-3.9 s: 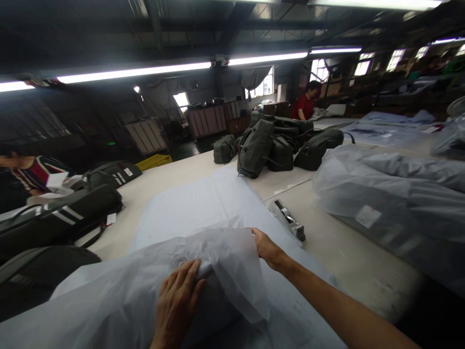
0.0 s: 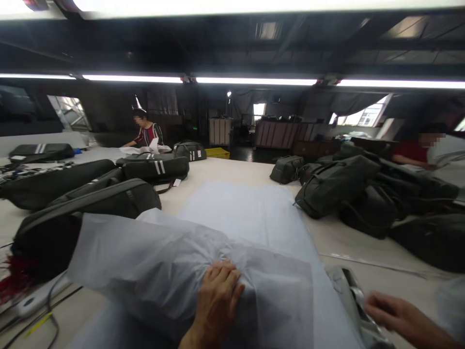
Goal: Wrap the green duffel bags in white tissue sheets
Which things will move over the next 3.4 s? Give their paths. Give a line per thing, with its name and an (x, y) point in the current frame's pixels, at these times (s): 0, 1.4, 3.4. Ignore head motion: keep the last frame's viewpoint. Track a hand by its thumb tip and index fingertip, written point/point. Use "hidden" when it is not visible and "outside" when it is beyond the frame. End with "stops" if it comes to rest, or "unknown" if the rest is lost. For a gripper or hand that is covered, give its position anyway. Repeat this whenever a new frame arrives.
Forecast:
duffel bag wrapped in white tissue: (193, 281) (200, 269) (158, 266)
left hand: (238, 282)/(242, 277) (239, 286)/(238, 280) (131, 255)/(142, 248)
right hand: (363, 314)/(379, 326) (238, 235)/(235, 227) (154, 227)/(158, 226)

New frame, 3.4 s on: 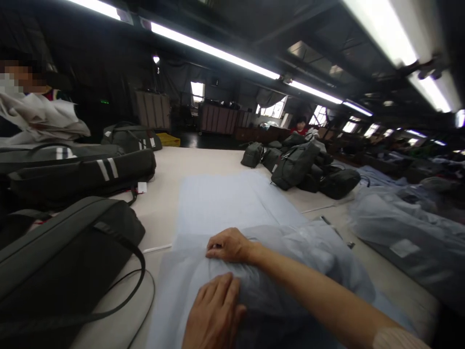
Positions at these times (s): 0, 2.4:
duffel bag wrapped in white tissue: (272, 286) (295, 265)
left hand: (231, 301)/(235, 282) (234, 266)/(228, 270)

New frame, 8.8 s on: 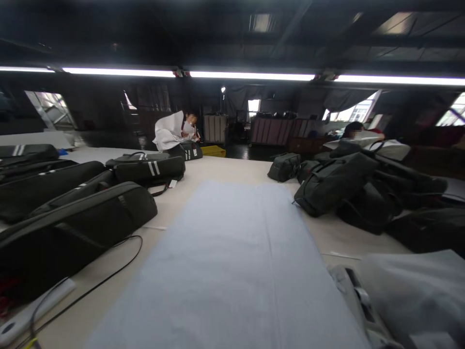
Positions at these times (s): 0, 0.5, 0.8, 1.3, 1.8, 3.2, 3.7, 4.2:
white tissue sheet: (229, 267) (229, 267) (229, 267) (219, 257) (219, 264) (217, 243) (204, 248) (201, 248)

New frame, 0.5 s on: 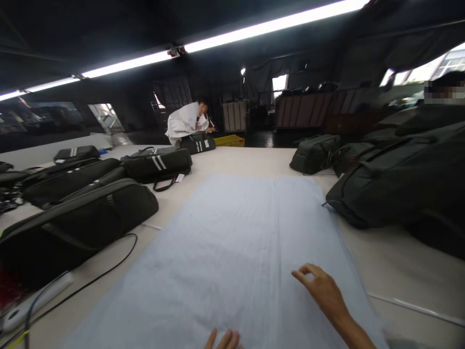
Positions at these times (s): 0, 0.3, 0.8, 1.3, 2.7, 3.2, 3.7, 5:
white tissue sheet: (232, 262) (232, 262) (225, 262) (223, 271) (224, 245) (209, 249) (205, 250) (205, 252)
right hand: (295, 269)/(298, 268) (276, 272)/(278, 253) (268, 270)/(271, 252) (251, 269)/(255, 276) unknown

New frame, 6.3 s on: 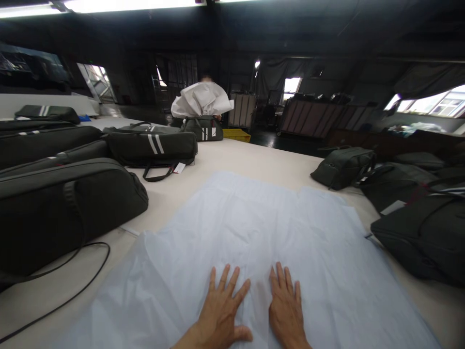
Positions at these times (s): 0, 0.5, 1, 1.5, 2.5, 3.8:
left hand: (247, 342)/(251, 280) (262, 302)/(252, 283) (262, 274)/(259, 249) (263, 278)/(259, 249) (265, 287)/(265, 257) (273, 291)/(267, 256)
right hand: (281, 298)/(272, 269) (271, 292)/(269, 271) (278, 286)/(280, 268) (276, 295)/(273, 274) (279, 291)/(277, 273) (282, 300)/(277, 281)

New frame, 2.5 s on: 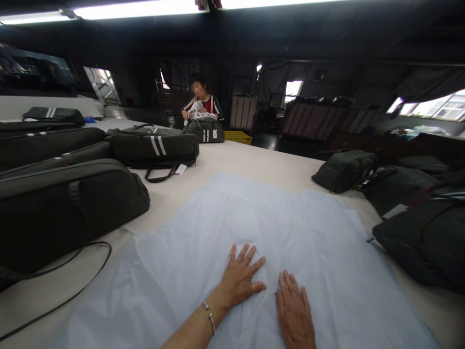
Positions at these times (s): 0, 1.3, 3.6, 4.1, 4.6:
white tissue sheet: (200, 271) (202, 273) (215, 272) (207, 279) (193, 284)
left hand: (264, 289)/(265, 259) (272, 294)/(267, 258) (273, 289)/(275, 266) (273, 291)/(275, 267) (281, 302)/(276, 268)
right hand: (278, 294)/(277, 276) (282, 304)/(277, 284) unknown

